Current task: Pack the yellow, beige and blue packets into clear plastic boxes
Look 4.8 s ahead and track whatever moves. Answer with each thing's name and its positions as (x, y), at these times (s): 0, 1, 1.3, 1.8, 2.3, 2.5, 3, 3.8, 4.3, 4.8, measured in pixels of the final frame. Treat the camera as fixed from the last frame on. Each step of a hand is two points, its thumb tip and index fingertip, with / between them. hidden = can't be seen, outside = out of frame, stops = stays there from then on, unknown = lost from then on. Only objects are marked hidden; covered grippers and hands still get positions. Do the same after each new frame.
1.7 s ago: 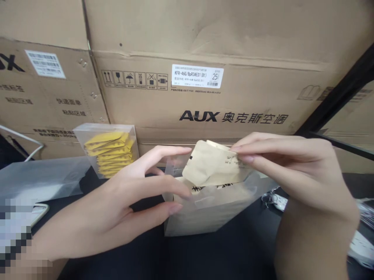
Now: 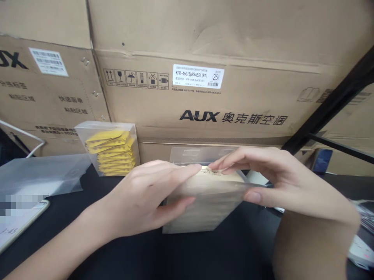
clear plastic box of beige packets: (203, 201) (192, 205) (187, 211) (187, 209) (188, 207) (188, 205) (187, 204) (187, 206) stops
beige packet: (208, 176) (192, 183) hidden hidden hidden hidden hidden hidden hidden hidden
left hand: (186, 193)/(203, 171) (178, 170)/(188, 171) (178, 182)/(192, 156) (179, 183)/(191, 172) (180, 182)/(189, 172) (180, 185)/(187, 175) (175, 181)/(184, 165) (168, 178)/(189, 167) (173, 182)/(196, 166) (176, 185)/(198, 171)
right hand: (231, 193)/(221, 176) (195, 198)/(192, 183) (196, 204)/(195, 190) (193, 197)/(190, 186) (193, 186)/(201, 180) (191, 181)/(206, 173) (193, 182)/(202, 188) (194, 185)/(195, 179) (205, 185)/(201, 183) (208, 187)/(211, 183)

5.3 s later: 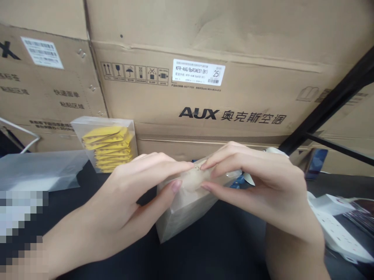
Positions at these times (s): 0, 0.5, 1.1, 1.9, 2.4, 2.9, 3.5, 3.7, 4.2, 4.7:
left hand: (176, 184)/(196, 171) (181, 187)/(197, 168) (177, 186)/(194, 166) (176, 183)/(190, 168) (177, 179)/(186, 167) (184, 179)/(186, 166) (181, 174)/(184, 163) (183, 175)/(184, 164) (178, 175)/(185, 166) (180, 179)/(185, 167)
right hand: (208, 182)/(212, 184) (203, 177)/(205, 178) (200, 180)/(190, 180) (202, 177)/(200, 186) (201, 176)/(200, 188) (196, 177)/(191, 164) (195, 172)/(191, 178) (195, 174)/(191, 179) (196, 175)/(191, 185) (198, 177)/(191, 186)

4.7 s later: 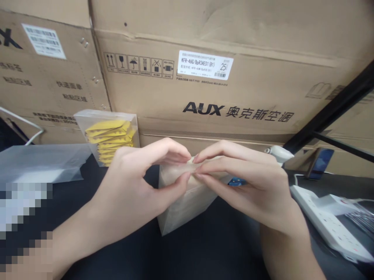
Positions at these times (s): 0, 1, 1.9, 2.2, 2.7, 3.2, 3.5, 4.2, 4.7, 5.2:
clear plastic box of beige packets: (188, 195) (192, 190) (180, 194) (178, 194) (178, 196) (178, 196) (177, 196) (177, 194) (179, 194) (181, 192)
left hand: (185, 174)/(191, 161) (181, 178)/(186, 166) (180, 191)/(208, 163) (182, 192)/(212, 159) (180, 186)/(211, 171) (181, 185)/(211, 174) (178, 184)/(211, 169) (176, 182)/(206, 161) (180, 184)/(204, 163) (179, 200)/(184, 170)
right hand: (204, 172)/(196, 180) (224, 156)/(219, 157) (210, 160)/(206, 145) (211, 164)/(206, 143) (206, 160)/(206, 143) (201, 160)/(203, 155) (202, 156)/(204, 156) (200, 162)/(198, 147) (204, 172)/(196, 154) (210, 173)/(207, 158)

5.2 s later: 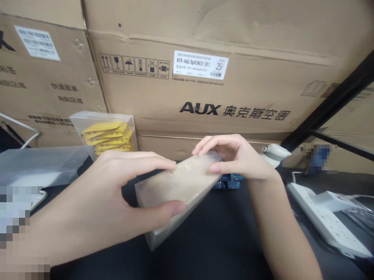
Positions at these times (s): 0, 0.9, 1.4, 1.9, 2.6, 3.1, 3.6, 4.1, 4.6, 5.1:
clear plastic box of beige packets: (177, 193) (180, 197) (180, 198) (180, 198) (179, 200) stops
left hand: (175, 201)/(180, 171) (159, 178)/(171, 166) (156, 176)/(168, 160) (162, 181)/(173, 160) (167, 176)/(183, 170) (164, 180)/(183, 163) (164, 181)/(185, 168) (163, 178)/(183, 167) (166, 178)/(183, 167) (166, 176)/(183, 165)
right hand: (206, 173)/(203, 159) (205, 176)/(206, 163) (207, 176)/(211, 162) (206, 177)/(209, 162) (198, 170)/(185, 163) (200, 170)/(180, 162) stops

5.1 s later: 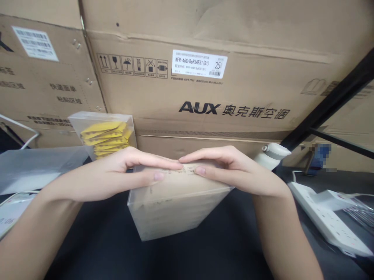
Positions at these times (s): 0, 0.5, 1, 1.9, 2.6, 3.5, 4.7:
clear plastic box of beige packets: (176, 201) (177, 200) (176, 200) (176, 199) (176, 199) (176, 199) (176, 193)
left hand: (164, 176)/(181, 165) (165, 176)/(183, 170) (166, 177)/(183, 170) (166, 175)/(185, 170) (166, 175)/(185, 167) (166, 175)/(183, 166) (156, 205)/(173, 158)

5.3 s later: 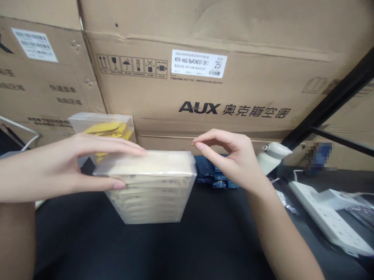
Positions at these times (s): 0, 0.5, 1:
clear plastic box of beige packets: (155, 170) (143, 158) (147, 151)

